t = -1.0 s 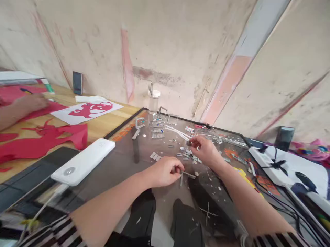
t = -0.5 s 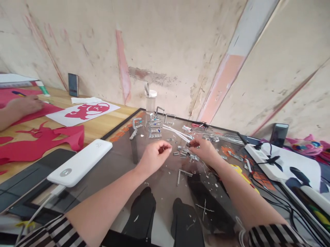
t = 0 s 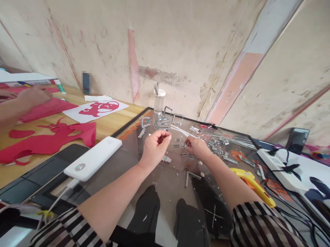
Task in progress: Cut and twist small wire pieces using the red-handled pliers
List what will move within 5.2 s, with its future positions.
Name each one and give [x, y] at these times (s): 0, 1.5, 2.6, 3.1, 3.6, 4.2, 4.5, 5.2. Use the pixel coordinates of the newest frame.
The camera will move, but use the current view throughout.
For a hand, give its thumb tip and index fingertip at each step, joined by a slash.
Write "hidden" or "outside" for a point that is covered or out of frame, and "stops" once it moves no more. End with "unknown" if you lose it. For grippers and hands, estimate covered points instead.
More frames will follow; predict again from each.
grey segmented panel: [167, 159] [186, 173] [205, 187] [208, 186] [199, 181] [196, 178] [195, 176] [197, 175]
L-shaped grey strip: [191, 174] [195, 181] [200, 176] [201, 178] [200, 182] [203, 185] [199, 185] [203, 187]
left hand: [171, 138]/[172, 137] [174, 169]/[180, 164] [189, 187]/[193, 177] [192, 189]/[193, 177] [185, 184]/[186, 175] [179, 179]/[181, 175] [179, 177]/[179, 172] [180, 175]/[181, 172]
right hand: [189, 147]/[186, 144] [201, 180]/[197, 180] [209, 178]/[204, 174] [206, 180]/[201, 179] [208, 179]/[203, 178] [210, 183]/[204, 184] [206, 186]/[200, 187] [259, 188]/[263, 192]

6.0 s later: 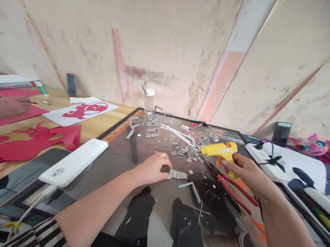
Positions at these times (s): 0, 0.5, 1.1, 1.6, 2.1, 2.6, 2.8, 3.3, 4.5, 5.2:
yellow hot glue gun: [223, 151] [207, 158] [198, 165] [194, 168] stops
right hand: [222, 162]/[224, 165] [206, 170]/[207, 170] [200, 175]/[195, 166] [197, 178]/[192, 171] stops

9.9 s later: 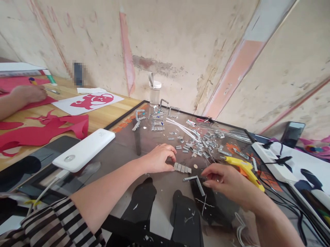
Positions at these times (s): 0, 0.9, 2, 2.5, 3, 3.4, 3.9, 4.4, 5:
L-shaped grey strip: [195, 178] [188, 173] [186, 159] stops
left hand: [174, 170]/[175, 165] [183, 168]/[183, 163] [179, 164]/[180, 160] [177, 163]/[178, 161] stops
right hand: [208, 180]/[203, 176] [198, 172]/[194, 172] [194, 164]/[189, 160] [192, 171]/[188, 165] [190, 171]/[189, 171] [189, 171]/[188, 170] [196, 172]/[192, 166] [195, 173]/[191, 167] [199, 172]/[196, 169]

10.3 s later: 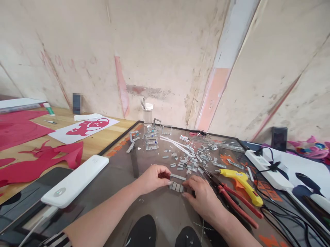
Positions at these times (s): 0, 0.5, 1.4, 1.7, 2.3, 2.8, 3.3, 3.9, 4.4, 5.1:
right hand: [186, 193]/[183, 188] [187, 192]/[183, 188] [186, 193]/[183, 188] [187, 193]/[183, 188] [187, 193]/[184, 189] [187, 192]/[186, 193] [187, 192]/[185, 191] [192, 195]/[187, 190] [194, 195]/[190, 194] [191, 194]/[190, 194]

